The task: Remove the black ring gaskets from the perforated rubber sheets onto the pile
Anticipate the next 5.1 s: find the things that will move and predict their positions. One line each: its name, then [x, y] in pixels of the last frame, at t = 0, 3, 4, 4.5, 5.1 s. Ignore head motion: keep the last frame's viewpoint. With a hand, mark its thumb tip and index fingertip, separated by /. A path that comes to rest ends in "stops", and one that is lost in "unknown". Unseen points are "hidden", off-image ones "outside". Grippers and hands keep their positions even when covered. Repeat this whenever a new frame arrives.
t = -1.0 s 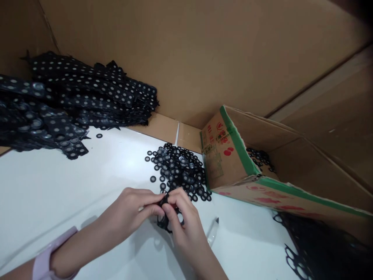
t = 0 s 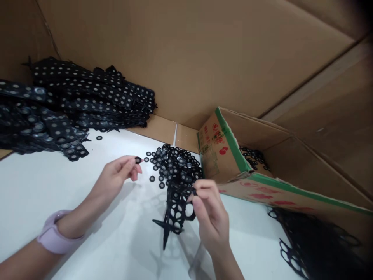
black rubber sheet of gaskets: hidden outside outside [139, 253] [142, 244]
translucent white poking tool: [198, 259] outside outside [197, 262] [181, 251]
right hand: [195, 195]/[191, 202] outside/[266, 279] outside [186, 237]/[180, 226] [165, 224]/[166, 229]

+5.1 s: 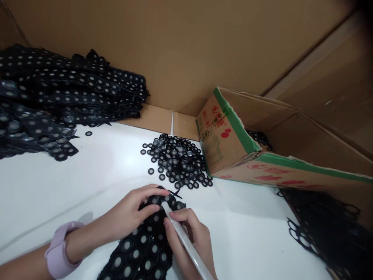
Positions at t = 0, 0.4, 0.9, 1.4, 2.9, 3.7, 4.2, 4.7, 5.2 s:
black rubber sheet of gaskets: [145, 243] [145, 250] [142, 250] [140, 255] [130, 262] [129, 265] [130, 271] [129, 266] [131, 265]
translucent white poking tool: [188, 245] [181, 247] [189, 255] [183, 254] [178, 269] [182, 279] outside outside outside
left hand: [159, 204]/[172, 195] [159, 222]/[175, 200] [156, 214]/[169, 189] [153, 217]/[171, 193] [145, 220]/[156, 205] [143, 236]/[157, 202] [140, 236]/[159, 207] [134, 241]/[143, 220] [130, 247]/[140, 224]
right hand: [168, 219]/[169, 223] [166, 217]/[164, 222] [167, 226]/[166, 232] [163, 226]/[162, 230] [155, 230]/[156, 240] [152, 243]/[155, 252] [146, 239]/[146, 247] [157, 245]/[161, 257] [141, 259]/[144, 270]

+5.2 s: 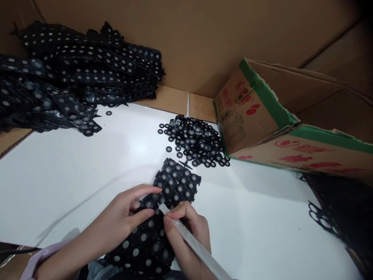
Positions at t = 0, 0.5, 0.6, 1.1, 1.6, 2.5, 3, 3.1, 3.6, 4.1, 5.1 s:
black rubber sheet of gaskets: [156, 222] [157, 218] [157, 219] [158, 217] [158, 214] [152, 215] [151, 212] [150, 212] [150, 213] [151, 214] [148, 211]
translucent white poking tool: [195, 245] [188, 244] [202, 239] [194, 251] [173, 252] [184, 254] [171, 251] [173, 253] [156, 255] [175, 264] [180, 258]
left hand: [154, 208]/[161, 192] [152, 221]/[162, 194] [148, 221]/[157, 189] [147, 222]/[158, 199] [148, 221]/[160, 203] [142, 216]/[155, 197] [134, 218]/[150, 199] [135, 219]/[150, 198] [134, 232]/[150, 202] [132, 238]/[149, 200] [137, 229]/[150, 209]
right hand: [166, 216]/[169, 225] [163, 213]/[163, 220] [171, 212]/[173, 221] [164, 225]/[167, 234] [158, 222]/[157, 231] [161, 228]/[164, 241] [153, 227]/[155, 240] [153, 228]/[155, 241] [147, 225]/[145, 238] [150, 240]/[152, 251] [152, 230]/[152, 237]

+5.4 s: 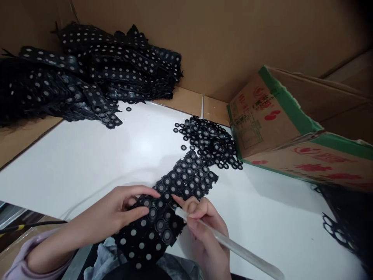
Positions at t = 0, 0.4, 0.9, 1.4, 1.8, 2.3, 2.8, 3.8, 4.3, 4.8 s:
black rubber sheet of gaskets: [163, 204] [163, 203] [164, 203] [162, 204] [160, 209] stops
translucent white poking tool: [227, 243] [173, 254] [163, 254] [201, 257] [162, 268] [149, 269] [185, 272] outside outside outside
left hand: [149, 207]/[157, 197] [141, 215]/[154, 201] [141, 221]/[155, 205] [133, 227]/[149, 197] [127, 238]/[146, 211] [130, 239]/[147, 214] [123, 237]/[138, 217] [115, 247]/[137, 223] [117, 249]/[138, 221] [115, 252]/[135, 222]
right hand: [194, 213]/[195, 221] [155, 234]/[155, 242] [152, 228]/[149, 237] [177, 231]/[173, 241] [146, 249]/[146, 258] [140, 240]/[136, 254] [156, 242]/[154, 253] [131, 251]/[124, 266] [157, 251]/[148, 254] [137, 256]/[131, 258]

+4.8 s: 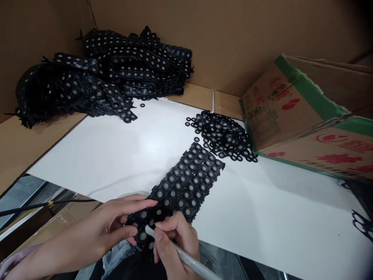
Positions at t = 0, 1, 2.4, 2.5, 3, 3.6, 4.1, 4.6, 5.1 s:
black rubber sheet of gaskets: [177, 194] [173, 200] [195, 177] [195, 179] [195, 180] [193, 181] [193, 181] [192, 181] [189, 185]
translucent white poking tool: [184, 257] [267, 237] [260, 186] [259, 186] [255, 186] [262, 184] [250, 187] [259, 187] [245, 195]
left hand: [138, 226]/[154, 203] [140, 197]/[146, 178] [212, 160]/[217, 156] [212, 160]/[217, 158] [212, 161]/[216, 157] [209, 166]/[211, 153] [206, 166]/[213, 152] [207, 168]/[209, 154] [199, 175]/[205, 165]
right hand: [158, 231]/[152, 233] [233, 198]/[227, 211] [225, 168]/[233, 172] [226, 170]/[235, 173] [223, 169]/[230, 172] [224, 167]/[230, 171] [217, 170]/[223, 174] [222, 167]/[226, 171] [216, 180]/[222, 181]

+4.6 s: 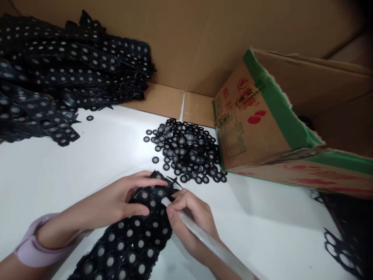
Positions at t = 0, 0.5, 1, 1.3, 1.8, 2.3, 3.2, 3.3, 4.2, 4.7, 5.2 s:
black rubber sheet of gaskets: [129, 235] [126, 239] [130, 242] [129, 237] [128, 241] [126, 244] [127, 246] [127, 248] [126, 253] [126, 258] [129, 245]
translucent white poking tool: [209, 242] [191, 256] [171, 256] [207, 262] [179, 272] [175, 273] [161, 274] [187, 277] outside outside outside
left hand: [155, 208]/[165, 182] [144, 218]/[159, 198] [148, 221]/[160, 200] [141, 217]/[151, 194] [134, 225]/[147, 204] [136, 228]/[147, 203] [135, 246]/[149, 207] [135, 244]/[149, 202] [127, 248]/[142, 213] [129, 259]/[144, 208] [131, 237]/[140, 214]
right hand: [171, 207]/[174, 216] [163, 226]/[165, 236] [154, 217]/[151, 228] [167, 229]/[172, 242] [153, 238]/[152, 249] [150, 235]/[149, 248] [145, 229]/[143, 247] [149, 234]/[149, 249] [145, 250]/[143, 270] [147, 248]/[151, 268] [143, 253]/[143, 267]

